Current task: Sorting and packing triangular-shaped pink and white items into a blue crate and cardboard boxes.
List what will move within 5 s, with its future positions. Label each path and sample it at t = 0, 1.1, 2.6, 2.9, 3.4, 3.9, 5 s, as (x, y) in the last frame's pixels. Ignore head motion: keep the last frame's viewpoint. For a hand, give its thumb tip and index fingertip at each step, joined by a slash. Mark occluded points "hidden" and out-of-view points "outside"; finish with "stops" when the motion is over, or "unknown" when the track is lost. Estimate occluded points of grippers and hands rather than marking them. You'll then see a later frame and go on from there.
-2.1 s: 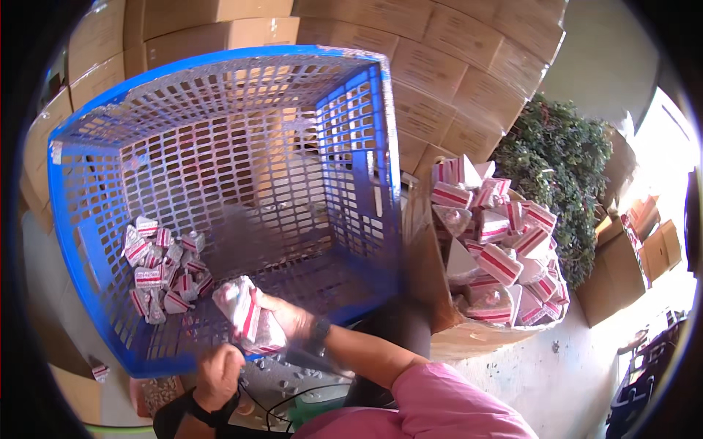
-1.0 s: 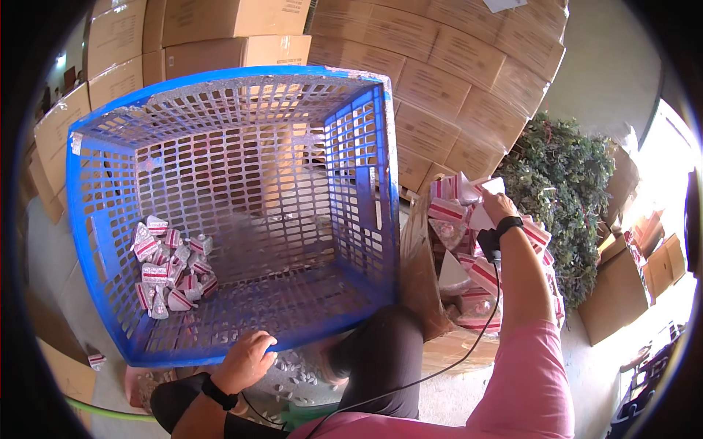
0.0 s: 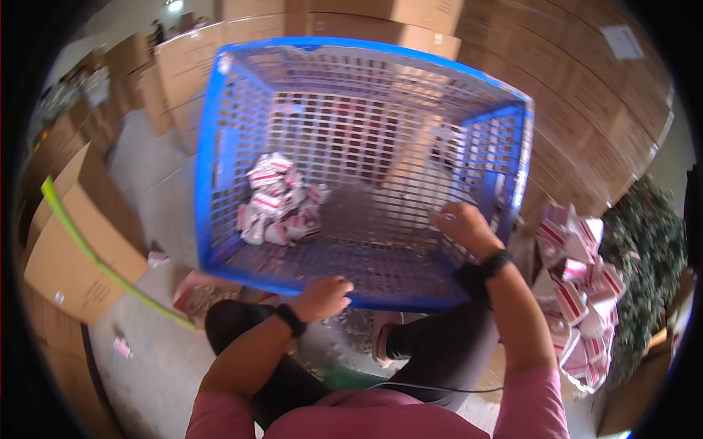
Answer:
pink and white triangular packet: hidden (295, 229) (321, 248) (322, 236) (305, 224) (308, 197) (308, 256)
pink and white triangular packet: hidden hidden hidden hidden hidden (273, 195) (270, 245)
left hand: (347, 301)/(348, 291) (305, 296)/(303, 288) (307, 255)/(297, 256) (281, 236)/(274, 239) (292, 294)/(282, 287) (283, 301)/(278, 294) (289, 290)/(290, 280)
right hand: (440, 218)/(440, 216) (294, 238)/(307, 226) (314, 267)/(308, 253) (312, 225)/(309, 228) (282, 213)/(283, 199) (273, 204)/(283, 191) (275, 228)/(266, 232)

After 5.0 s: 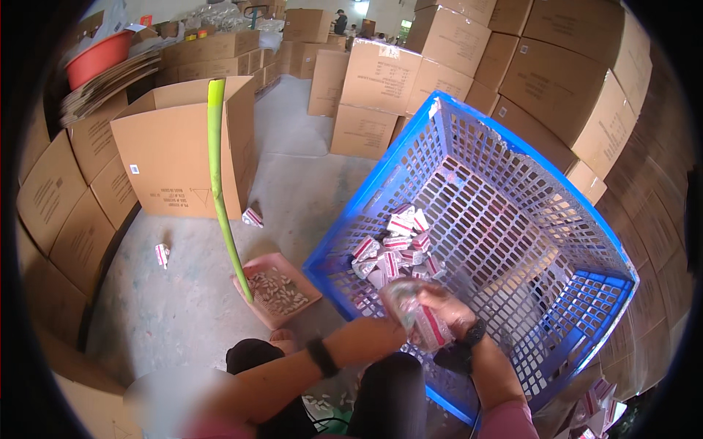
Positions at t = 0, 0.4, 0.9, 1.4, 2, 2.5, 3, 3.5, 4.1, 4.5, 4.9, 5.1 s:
pink and white triangular packet: (427, 327) (454, 315) (614, 393) hidden hidden hidden hidden hidden hidden hidden hidden hidden
pink and white triangular packet: (402, 299) (444, 280) (644, 357) hidden hidden hidden hidden hidden hidden hidden hidden hidden
left hand: (391, 343)/(397, 336) (376, 327)/(381, 319) (411, 355)/(415, 349) (402, 343)/(400, 339) (418, 341)/(414, 339) (383, 296)/(382, 295) (317, 275)/(309, 270) (315, 286)/(316, 288) (310, 292)/(309, 295) (310, 302)/(309, 306) (312, 328)/(309, 334) (314, 355)/(307, 346)
right hand: (419, 290)/(402, 285) (456, 279)/(453, 260) (648, 368)/(653, 355) unknown

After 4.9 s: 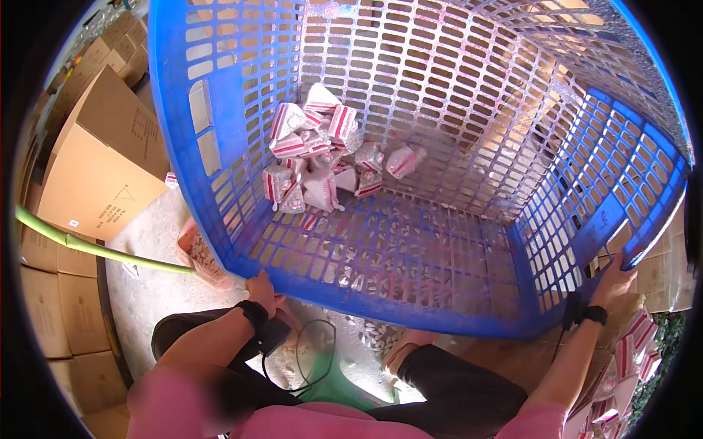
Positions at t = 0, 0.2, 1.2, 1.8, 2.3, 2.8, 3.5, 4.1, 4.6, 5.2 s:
blue plastic crate: (412, 154) (412, 154) (446, 125) (429, 123) stops
pink and white triangular packet: hidden hidden hidden hidden hidden hidden (359, 177) (345, 240) (409, 263) (396, 202)
left hand: (266, 268)/(269, 273) (286, 293)/(277, 285) (335, 289)/(331, 271) (371, 371)/(379, 340) (346, 350)/(358, 325) (371, 388)/(369, 379) (366, 355)/(368, 344) (351, 246)/(337, 207) (333, 244)/(352, 225) (376, 244)/(367, 240)
right hand: (621, 249)/(630, 258) (625, 256)/(634, 266) (586, 229)/(599, 219) (303, 115)/(312, 97) (294, 132)/(303, 122) (330, 207)/(336, 181) (362, 189)/(367, 163) (352, 273)/(361, 211) (403, 276)/(424, 206) (460, 181)/(434, 157)

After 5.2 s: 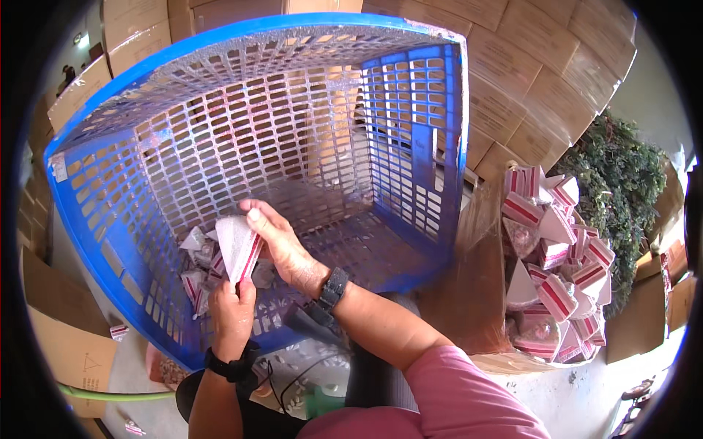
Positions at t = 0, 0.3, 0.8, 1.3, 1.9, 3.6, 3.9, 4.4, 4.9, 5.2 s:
pink and white triangular packet: (238, 248) (259, 263) (284, 273) (306, 281) (310, 272) (594, 208) (574, 203) hidden hidden hidden
pink and white triangular packet: hidden hidden (266, 254) (266, 254) (274, 262) (607, 181) hidden hidden hidden hidden
pink and white triangular packet: hidden hidden hidden hidden hidden hidden hidden (240, 267) (252, 263) (260, 251)
left hand: (248, 280)/(244, 283) (258, 288)/(261, 300) (294, 318)/(287, 316) (319, 347)/(319, 343) (264, 304)/(260, 310) (277, 312)/(269, 298) (279, 326)/(273, 315) (299, 336)/(293, 330) (303, 349)/(300, 346) (297, 338)/(293, 333)
right hand: (251, 213)/(243, 209) (251, 225)/(246, 231) (277, 241)/(261, 260) (284, 275)/(288, 260) (288, 270)/(282, 248) (605, 180)/(608, 190) (579, 201)/(582, 203) (357, 168)/(355, 152) (265, 274)/(256, 267) (274, 263)/(274, 247)

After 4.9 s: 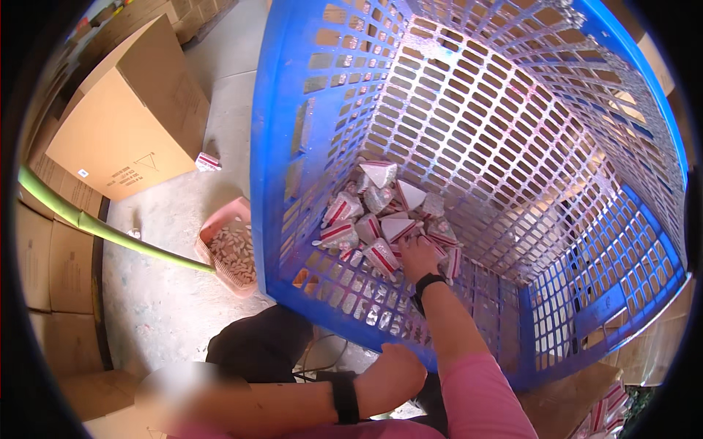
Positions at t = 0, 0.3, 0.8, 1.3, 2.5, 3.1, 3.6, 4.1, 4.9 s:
pink and white triangular packet: (416, 247) (443, 252) (469, 315) (432, 356) (461, 258) (467, 282) (473, 317) (479, 373) hidden
pink and white triangular packet: hidden hidden hidden (435, 253) (435, 253) (432, 255) (454, 301) (505, 310) hidden
left hand: (406, 379)/(404, 371) (413, 368)/(413, 361) (452, 287)/(435, 254) (447, 319)/(437, 313) (422, 315)/(404, 346) (423, 311)/(415, 325) (432, 295)/(410, 298) (432, 263)/(418, 298) (440, 318)/(443, 314)
right hand: (407, 257)/(406, 243) (430, 261)/(440, 247) (454, 308)/(460, 276) (410, 352)/(409, 322) (439, 268)/(438, 260) (431, 269)/(446, 246) (455, 309)/(473, 270) (477, 324)/(501, 295) unknown

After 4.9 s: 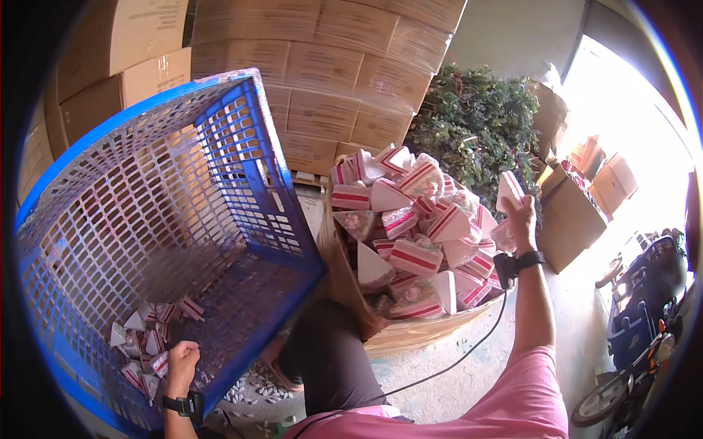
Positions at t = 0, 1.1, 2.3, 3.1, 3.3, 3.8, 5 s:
pink and white triangular packet: (191, 308) (191, 308) (182, 324) (156, 345) (162, 351) (201, 360) (132, 378)
pink and white triangular packet: hidden (162, 315) (162, 315) (133, 325) (131, 338) (172, 361) (104, 362)
left hand: (194, 352)/(195, 348) (209, 375)/(205, 375) (219, 403)/(213, 396) (174, 386)/(172, 386) (141, 368)/(138, 374) (200, 388)/(192, 392) (164, 374)/(174, 391)
right hand: (498, 198)/(512, 195) (201, 230)/(193, 210) (171, 323)/(170, 321) (132, 314)/(133, 322) (134, 316)/(132, 325) (166, 336)/(167, 345) (118, 368)/(97, 331)

